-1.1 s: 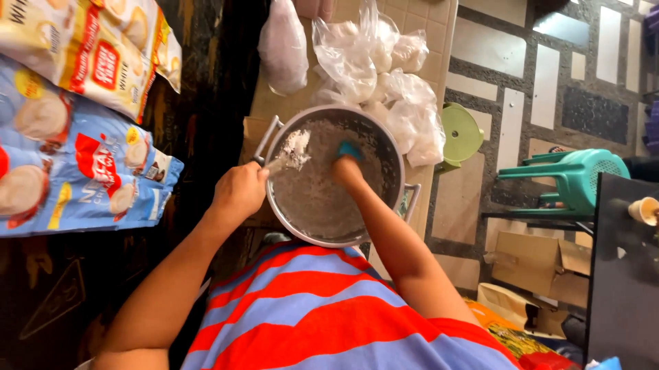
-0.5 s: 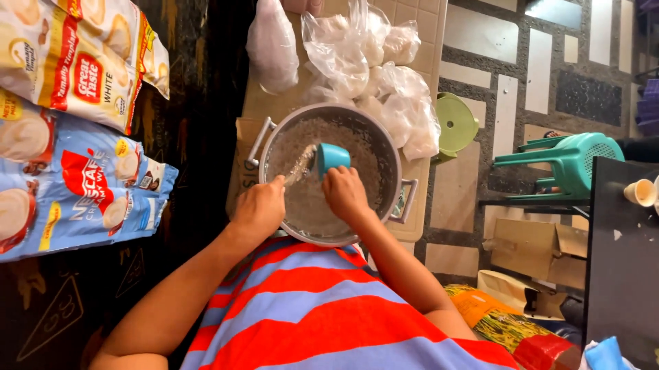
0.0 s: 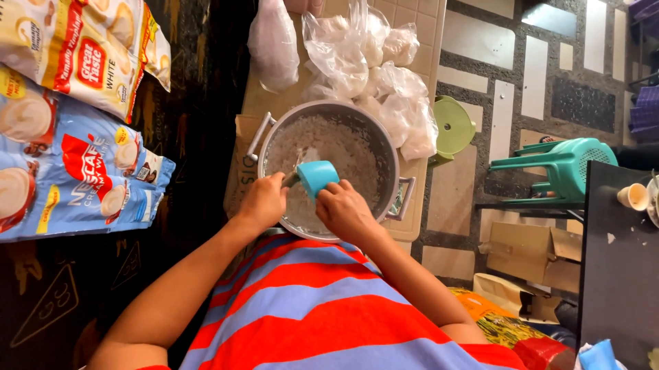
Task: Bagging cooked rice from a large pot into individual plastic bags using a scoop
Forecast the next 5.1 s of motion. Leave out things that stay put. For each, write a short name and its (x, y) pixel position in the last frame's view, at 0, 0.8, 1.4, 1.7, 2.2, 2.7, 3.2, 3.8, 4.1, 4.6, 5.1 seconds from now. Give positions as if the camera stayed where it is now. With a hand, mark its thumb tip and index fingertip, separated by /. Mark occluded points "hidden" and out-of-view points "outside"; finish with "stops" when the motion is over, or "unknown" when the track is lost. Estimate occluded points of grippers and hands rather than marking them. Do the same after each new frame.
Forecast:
blue plastic scoop cup: (317, 177) (328, 151) (325, 160) (349, 147) (316, 143) (312, 143) (289, 176) (293, 164) (286, 171) (315, 163) (309, 155)
rice-covered serving paddle: (293, 177) (296, 166) (293, 159) (290, 148) (284, 125) (282, 130) (285, 131) (283, 133) (283, 131) (279, 131) (278, 145)
left hand: (286, 189)/(283, 180) (276, 183)/(285, 179) (270, 172)/(277, 162) (266, 172)/(263, 150) (264, 154)/(250, 141) (256, 155)/(249, 142) (262, 157)/(253, 142) (257, 159)/(253, 143) (257, 160)/(252, 144) (253, 161)/(250, 143) (253, 175)/(239, 148)
right hand: (318, 203)/(328, 208) (324, 177)/(330, 177) (344, 162)/(343, 172) (338, 159)/(343, 165) (303, 165)/(309, 165) (311, 162)/(316, 160) (291, 188)/(301, 194) (299, 158)/(304, 173) (297, 174)/(306, 186) (322, 183)/(326, 185) (313, 174)/(316, 176)

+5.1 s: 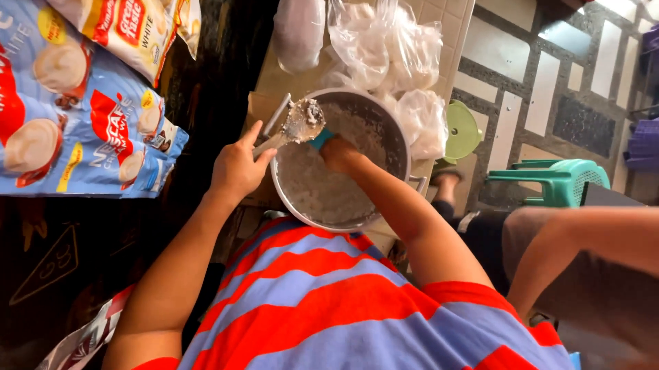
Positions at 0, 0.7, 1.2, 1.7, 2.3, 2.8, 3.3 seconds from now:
blue plastic scoop cup: (321, 138) (313, 187) (296, 164) (328, 173) (355, 153) (405, 152) (412, 148)
rice-covered serving paddle: (301, 123) (299, 128) (306, 136) (320, 133) (311, 136) (331, 121) (342, 127)
left hand: (272, 150)/(260, 121) (272, 158)/(258, 127) (270, 166)/(261, 142) (284, 161)/(277, 148) (287, 159)/(283, 154) (324, 138)/(323, 141) (329, 141)/(326, 146)
right hand: (323, 158)/(326, 161) (318, 194)/(327, 199) (314, 179)/(318, 180) (345, 184)/(340, 187) (366, 154)/(370, 167) (426, 173)/(419, 187) (428, 174)/(416, 186)

